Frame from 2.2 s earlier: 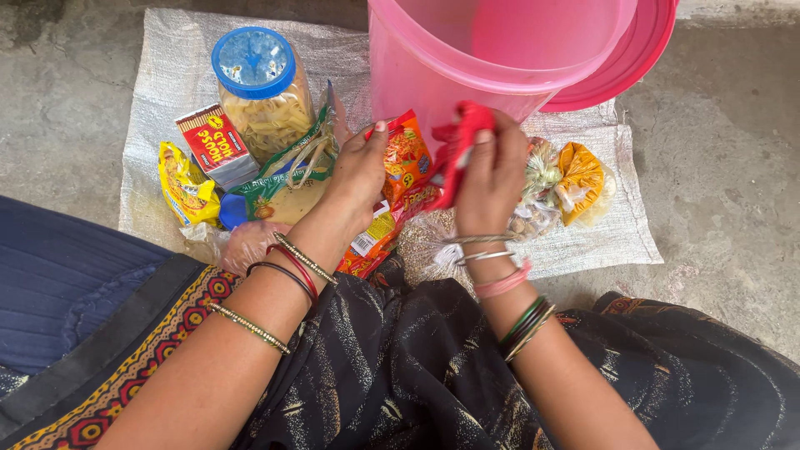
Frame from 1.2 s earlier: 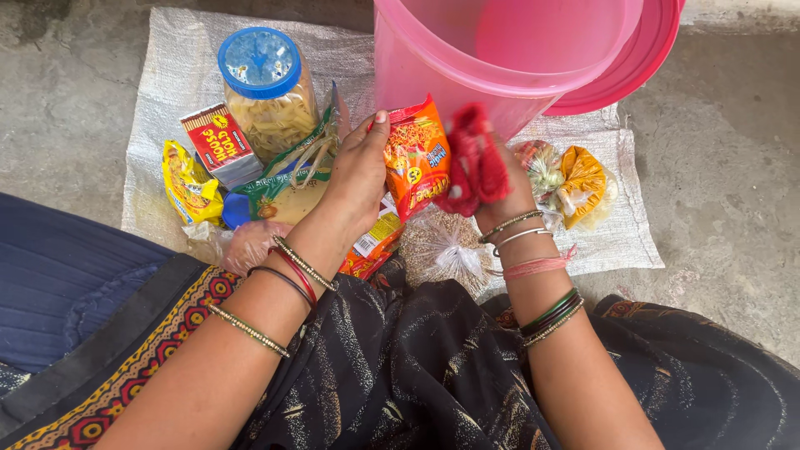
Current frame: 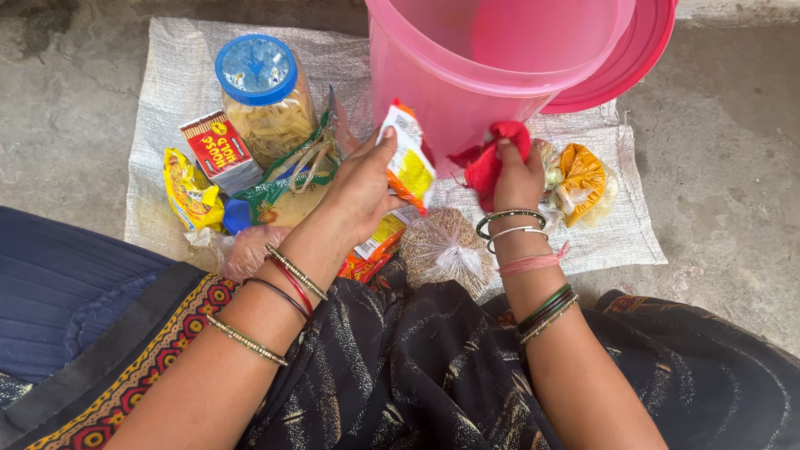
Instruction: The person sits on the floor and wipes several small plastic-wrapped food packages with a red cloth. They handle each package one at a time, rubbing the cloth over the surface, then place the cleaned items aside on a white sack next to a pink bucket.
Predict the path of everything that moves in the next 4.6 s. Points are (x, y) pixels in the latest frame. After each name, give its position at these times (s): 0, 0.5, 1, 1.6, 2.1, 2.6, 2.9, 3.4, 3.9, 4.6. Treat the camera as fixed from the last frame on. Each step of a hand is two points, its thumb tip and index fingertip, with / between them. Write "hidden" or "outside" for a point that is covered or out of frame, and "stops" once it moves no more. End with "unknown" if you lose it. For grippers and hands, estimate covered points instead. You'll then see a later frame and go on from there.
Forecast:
red cloth with white spots: (490, 160) (476, 168) (470, 164) (450, 141) (398, 146) (399, 163) (432, 161) (454, 143) (452, 139) (421, 142)
orange snack packet: (406, 156) (399, 153) (406, 150) (395, 158) (399, 114) (405, 132) (391, 156) (416, 166) (418, 160) (415, 111)
left hand: (387, 134)/(402, 125) (378, 129)/(391, 121) (382, 124)/(392, 117) (381, 114)/(389, 121) (382, 110)/(427, 137) (392, 118)/(422, 132) (366, 126)/(389, 114) (394, 141)/(431, 130) (396, 143)/(425, 131) (401, 119)/(435, 116)
right hand: (503, 128)/(504, 124) (489, 143)/(493, 130) (496, 133)/(499, 120) (455, 145)/(465, 123) (397, 190)/(414, 147) (389, 188)/(407, 154) (432, 161)/(438, 155) (454, 142)/(450, 137) (460, 128)/(456, 121) (408, 173)/(436, 148)

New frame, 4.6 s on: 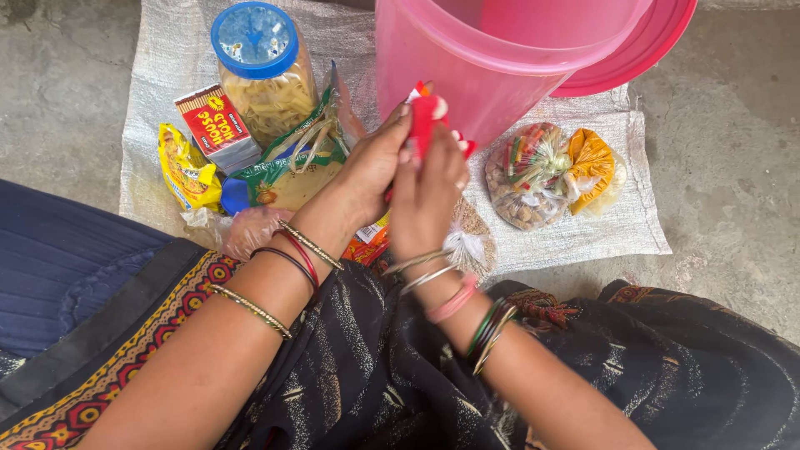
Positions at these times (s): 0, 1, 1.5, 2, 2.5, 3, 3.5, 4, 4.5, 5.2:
red cloth with white spots: (426, 125) (417, 122) (459, 162) (377, 165) (448, 117) (458, 125) (455, 124) (439, 116) (426, 113) (469, 146)
orange snack packet: (420, 93) (419, 121) (419, 135) (341, 98) (416, 170) (417, 189) (406, 201) (399, 191) (391, 181) (406, 173)
left hand: (405, 100)/(440, 97) (392, 104)/(435, 118) (388, 99)/(430, 104) (372, 79)/(411, 118) (421, 119)/(460, 136) (417, 126)/(461, 148) (421, 133)/(449, 158) (405, 125)/(440, 145) (384, 111)/(437, 135) (418, 134)/(437, 144)
right hand: (412, 156)/(442, 131) (409, 164)/(424, 134) (465, 123)/(446, 120) (366, 161)/(382, 130) (445, 132)/(466, 110) (460, 130)/(482, 117) (452, 118)/(473, 96) (433, 120)/(449, 98) (422, 115)/(439, 97) (487, 125)/(485, 114)

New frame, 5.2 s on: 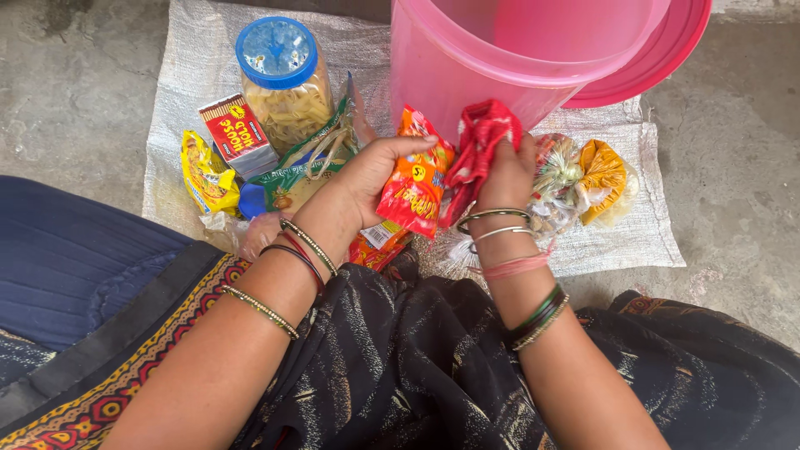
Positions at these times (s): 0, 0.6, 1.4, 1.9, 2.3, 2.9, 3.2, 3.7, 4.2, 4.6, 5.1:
red cloth with white spots: (479, 150) (496, 119) (480, 108) (469, 120) (390, 150) (472, 117) (384, 144) (476, 143) (470, 148) (466, 141) (446, 148)
orange snack packet: (416, 175) (446, 131) (424, 174) (419, 176) (417, 107) (422, 179) (416, 116) (423, 159) (435, 172) (422, 156) (411, 164)
left hand: (429, 137)/(448, 147) (423, 115)/(429, 121) (420, 136)/(461, 126) (419, 142)/(451, 149) (402, 116)/(429, 110) (425, 132)/(455, 124) (405, 102)/(443, 96) (417, 106)/(457, 99) (444, 137)/(457, 143) (406, 122)/(428, 128) (415, 141)/(421, 133)
right hand: (497, 130)/(495, 118) (454, 129)/(484, 99) (473, 114)/(502, 91) (462, 126)/(488, 103) (408, 163)/(430, 126) (466, 119)/(495, 98) (369, 189)/(386, 152) (498, 117)/(493, 104) (449, 128)/(473, 103) (459, 131)/(478, 112) (451, 151)/(463, 124)

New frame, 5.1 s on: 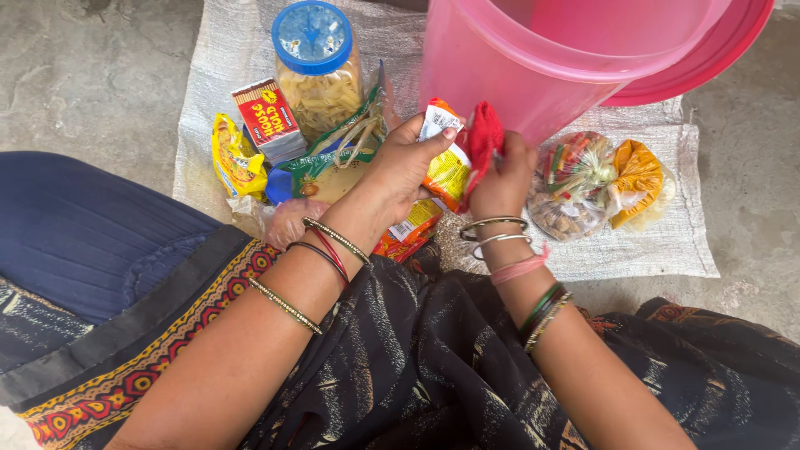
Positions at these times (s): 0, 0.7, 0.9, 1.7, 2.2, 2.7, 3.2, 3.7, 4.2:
red cloth with white spots: (481, 140) (462, 119) (456, 147) (490, 140) (455, 133) (491, 151) (494, 178) (462, 171) (482, 166)
orange snack packet: (445, 155) (445, 112) (444, 115) (444, 128) (446, 119) (448, 109) (465, 147) (424, 148) (455, 176)
left hand: (451, 132)/(456, 124) (443, 113)/(463, 117) (442, 116)/(463, 121) (436, 97)/(449, 101) (456, 116)/(469, 112) (437, 114)/(458, 115) (449, 108)/(472, 111) (425, 110)/(448, 122) (452, 135)/(482, 149)
right hand: (487, 143)/(501, 116) (460, 148)/(464, 117) (471, 153)/(464, 116) (503, 144)/(509, 128) (466, 155)/(465, 127) (447, 175)/(452, 137) (507, 128)/(489, 131) (472, 127)/(475, 127) (491, 131)/(490, 111)

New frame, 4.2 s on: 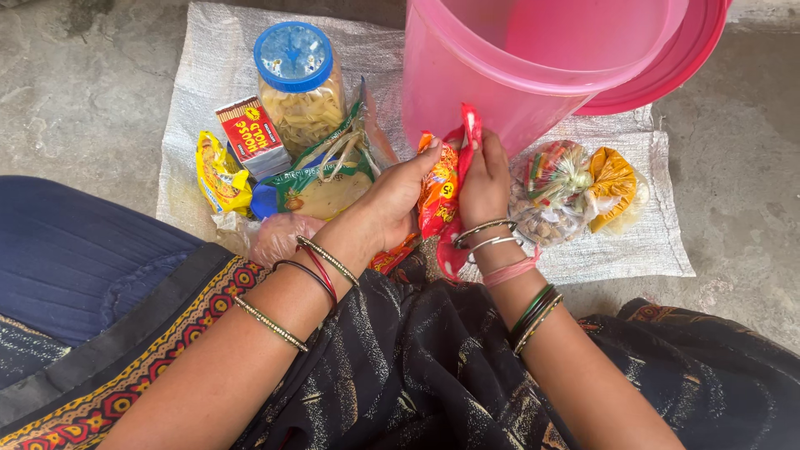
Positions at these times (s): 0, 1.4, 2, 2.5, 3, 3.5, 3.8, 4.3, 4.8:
red cloth with white spots: (464, 175) (416, 145) (413, 129) (407, 136) (411, 134) (429, 134) (461, 173) (450, 136) (450, 116)
orange snack packet: (438, 185) hidden hidden hidden hidden hidden (440, 174) (420, 139) (400, 103)
left hand: (433, 145)/(463, 159) (400, 106)/(423, 124) (390, 104)/(427, 123) (399, 105)/(429, 124) (407, 106)/(434, 125) (409, 104)/(440, 118) (438, 114)/(475, 139) (407, 105)/(433, 104) (403, 98)/(424, 113)
right hand: (471, 141)/(470, 122) (408, 196)/(405, 152) (415, 179)/(417, 136) (402, 186)/(402, 134) (387, 185)/(394, 139) (402, 189)/(411, 146) (491, 121)/(477, 106) (406, 169)/(412, 126) (438, 152)/(448, 116)

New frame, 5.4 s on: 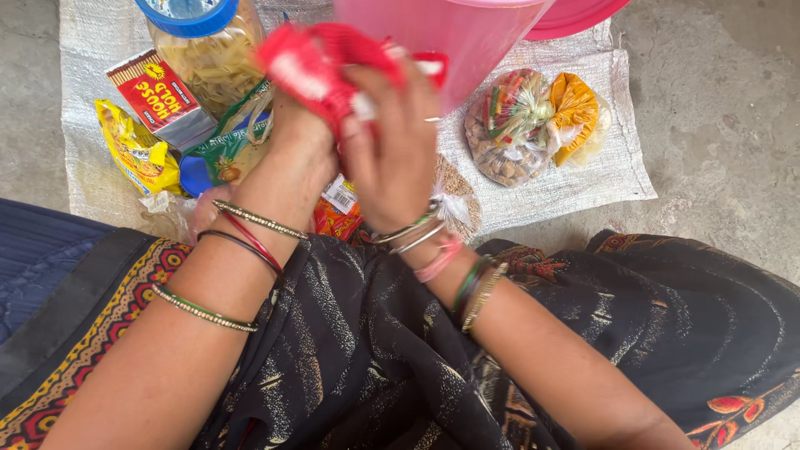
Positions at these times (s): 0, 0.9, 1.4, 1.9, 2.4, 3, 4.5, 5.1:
red cloth with white spots: (338, 69) (420, 104) (348, 76) (402, 86) (415, 82) (424, 54) (420, 59) (366, 57)
orange snack packet: (345, 78) (370, 103) (370, 109) (371, 114) (381, 117) (352, 105) (357, 87) (351, 69)
left hand: (328, 46)/(350, 51) (329, 41)/(364, 46) (302, 24)/(350, 35) (346, 79)/(371, 75) (359, 79)/(393, 82) (337, 57)/(362, 62) (337, 42)/(368, 48) (347, 44)/(373, 59)
right hand: (382, 109)/(386, 74) (447, 65)/(427, 61) (363, 88)/(376, 60) (420, 73)/(410, 72) (441, 70)/(431, 62) (467, 57)/(453, 42) (460, 59)/(449, 54) (375, 111)/(399, 82)

